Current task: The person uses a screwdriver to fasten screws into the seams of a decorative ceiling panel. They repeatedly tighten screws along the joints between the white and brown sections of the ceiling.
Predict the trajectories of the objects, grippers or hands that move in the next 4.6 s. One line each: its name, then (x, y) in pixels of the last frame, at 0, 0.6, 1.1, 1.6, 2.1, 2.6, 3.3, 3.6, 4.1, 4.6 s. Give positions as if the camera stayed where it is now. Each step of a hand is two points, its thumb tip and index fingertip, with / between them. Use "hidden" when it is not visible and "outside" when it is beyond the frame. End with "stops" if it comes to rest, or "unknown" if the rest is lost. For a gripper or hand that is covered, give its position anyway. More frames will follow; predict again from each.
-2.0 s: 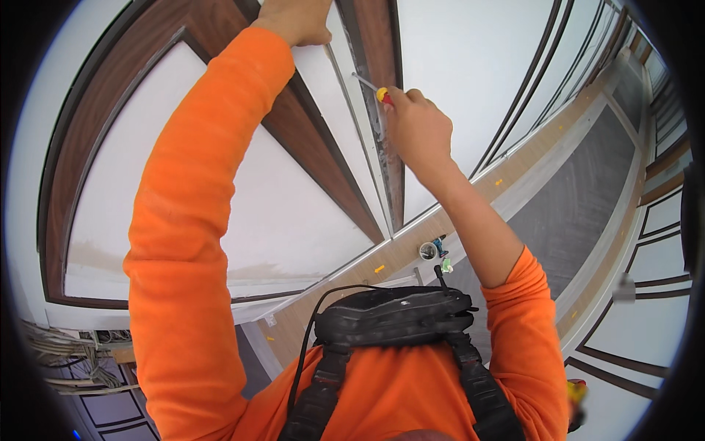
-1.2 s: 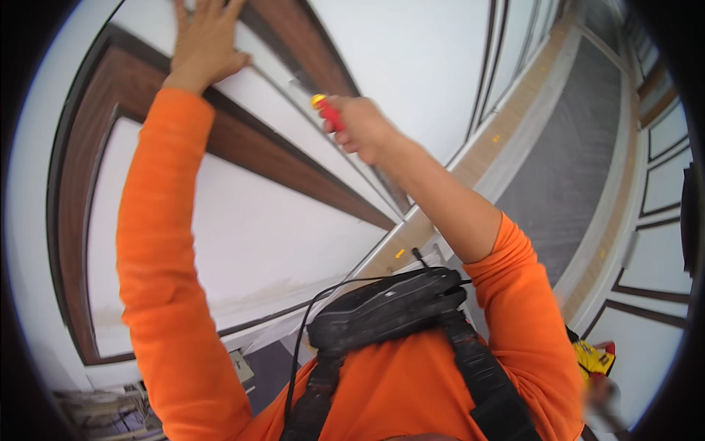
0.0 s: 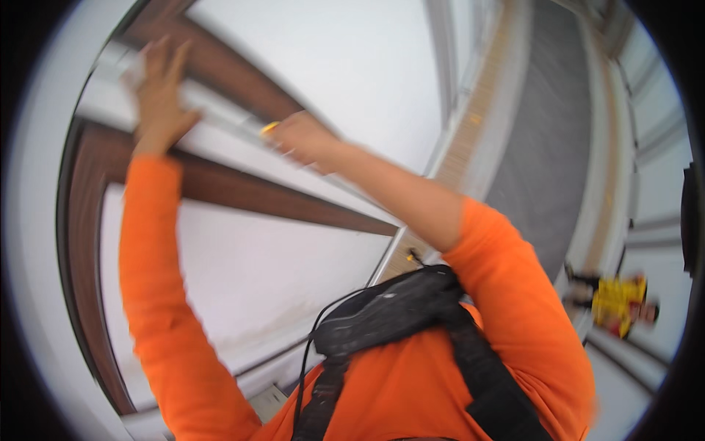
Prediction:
red and yellow screwdriver: (270, 129) (231, 151) (234, 138) (246, 144) (265, 153) (295, 167) (343, 160) (340, 165) (342, 172) (332, 159)
left hand: (190, 103)/(190, 39) (147, 121)/(147, 67) (160, 117)/(160, 69) (157, 114)/(157, 65) (150, 135)/(150, 74) (164, 134)/(148, 24) (225, 138)/(192, 8) (219, 139)/(191, 14) (222, 141)/(201, 14) (218, 133)/(204, 3)
right hand: (269, 139)/(275, 147) (239, 165)/(248, 143) (237, 151)/(241, 157) (242, 151)/(246, 149) (274, 194)/(273, 182) (317, 187)/(312, 169) (375, 183)/(360, 162) (354, 178)/(354, 163) (367, 180)/(358, 164) (369, 178)/(342, 156)

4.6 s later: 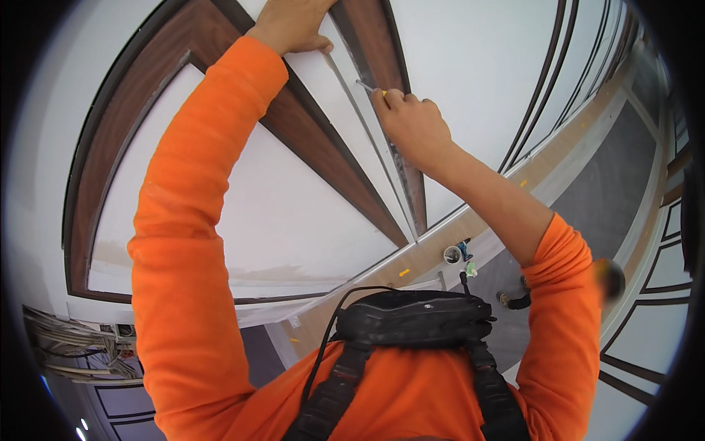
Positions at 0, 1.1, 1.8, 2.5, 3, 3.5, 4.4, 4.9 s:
red and yellow screwdriver: (383, 94) (389, 106) (382, 97) (388, 96) (383, 89) (388, 92) (387, 93) (398, 127)
right hand: (401, 117)/(391, 94) (395, 120)/(393, 102) (400, 121)/(396, 101) (407, 116)/(403, 100) (401, 111)/(394, 93) (406, 109)/(393, 93) (409, 112)/(390, 92) (389, 141)/(388, 123)

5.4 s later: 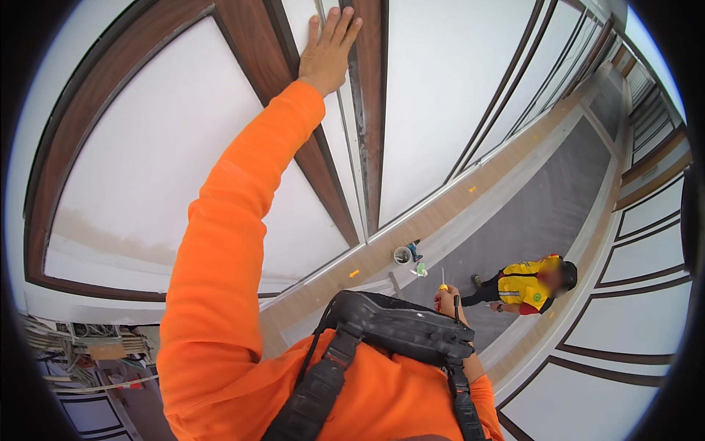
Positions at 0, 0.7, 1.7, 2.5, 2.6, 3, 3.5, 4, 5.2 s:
red and yellow screwdriver: (444, 289) (394, 97) (370, 84) (369, 84) (370, 82) (380, 84) (445, 260) (456, 293) outside
left hand: (345, 63)/(358, 22) (355, 76)/(349, 47) (352, 69)/(362, 62) (345, 67)/(356, 61) (347, 68)/(359, 62) (351, 73)/(364, 76) (349, 62)/(327, 25) (345, 44)/outside unknown
right hand: (437, 291)/(438, 288) (396, 109)/(397, 87) (384, 101)/(375, 79) (382, 100)/(379, 81) (382, 98)/(379, 79) (383, 81)/(382, 93) (447, 260)/(441, 263) (456, 293)/(452, 293) outside

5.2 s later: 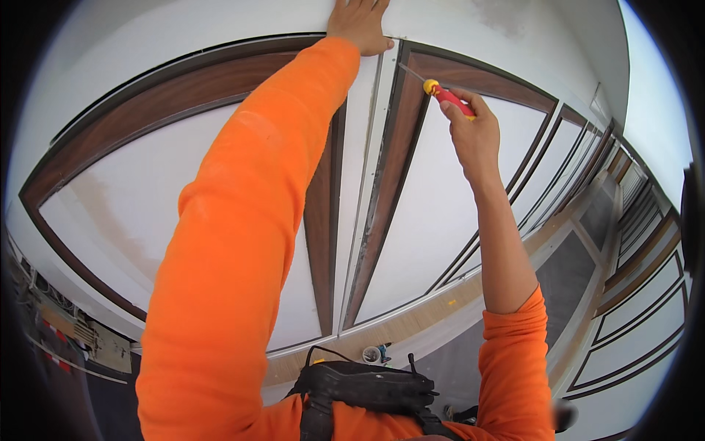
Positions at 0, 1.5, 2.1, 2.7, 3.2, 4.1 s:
red and yellow screwdriver: (439, 93) (429, 81) (415, 77) (428, 68) (430, 72) (435, 73)
right hand: (446, 104)/(452, 99) (442, 80)/(443, 80) (423, 92)/(430, 78) (433, 70)/(442, 62) (436, 76)/(441, 68) (450, 75)/(458, 58)

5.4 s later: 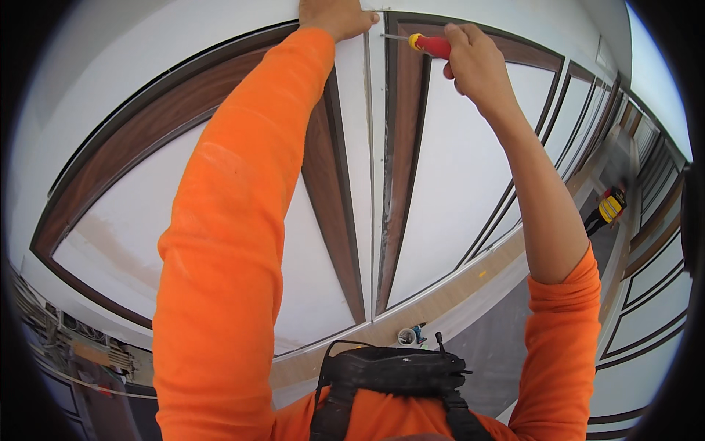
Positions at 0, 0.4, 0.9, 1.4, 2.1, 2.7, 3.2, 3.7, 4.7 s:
right hand: (446, 36)/(450, 30) (439, 37)/(444, 24) (438, 47)/(446, 38) (440, 44)/(445, 29) (444, 50)/(447, 34) (437, 44)/(440, 27) (436, 40)/(444, 24) (437, 34)/(441, 16) (443, 56)/(445, 36)

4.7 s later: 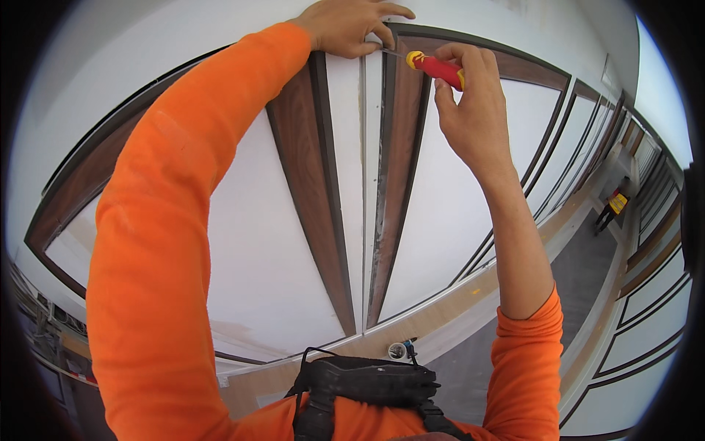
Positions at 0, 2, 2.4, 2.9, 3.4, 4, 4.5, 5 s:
red and yellow screwdriver: (427, 64) (419, 65) (418, 63) (422, 65) (430, 62) (428, 59) (415, 56) (415, 58)
left hand: (376, 46)/(389, 48) (380, 46)/(386, 43) (378, 45)/(386, 43) (384, 46)/(390, 42) (389, 48)/(395, 40) (380, 75)/(392, 84) (379, 52)/(388, 52) (387, 46)/(393, 48)
right hand: (442, 76)/(446, 54) (441, 74)/(449, 58) (437, 73)/(445, 55) (431, 69)/(440, 46) (444, 64)/(447, 39) (445, 68)/(441, 44) (430, 53)/(440, 50) (429, 45)/(444, 43)

